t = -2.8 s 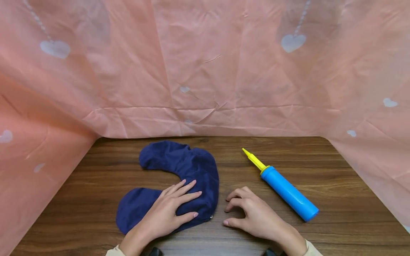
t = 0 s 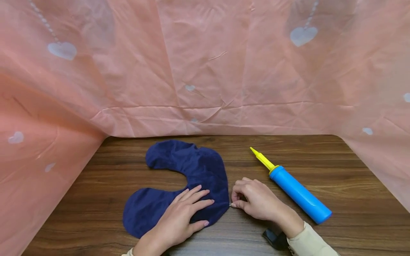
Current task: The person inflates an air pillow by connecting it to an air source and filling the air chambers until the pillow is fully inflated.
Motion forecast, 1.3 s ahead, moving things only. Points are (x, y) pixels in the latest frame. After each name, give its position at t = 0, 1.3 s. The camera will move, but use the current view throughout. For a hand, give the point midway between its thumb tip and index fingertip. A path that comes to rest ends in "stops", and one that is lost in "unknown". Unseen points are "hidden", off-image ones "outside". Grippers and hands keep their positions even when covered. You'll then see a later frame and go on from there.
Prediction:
right hand: (236, 206) (235, 171)

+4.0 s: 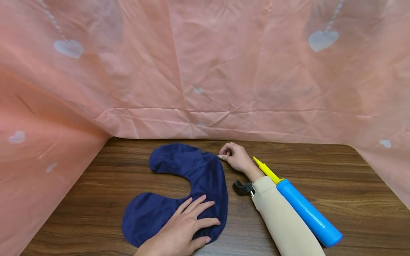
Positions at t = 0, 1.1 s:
right hand: (224, 155) (234, 180)

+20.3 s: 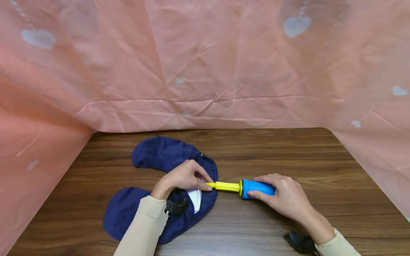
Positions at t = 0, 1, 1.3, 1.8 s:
blue and yellow hand pump: (258, 190) (258, 192) (258, 192) (284, 190)
right hand: (254, 187) (263, 193) (283, 191) (315, 186)

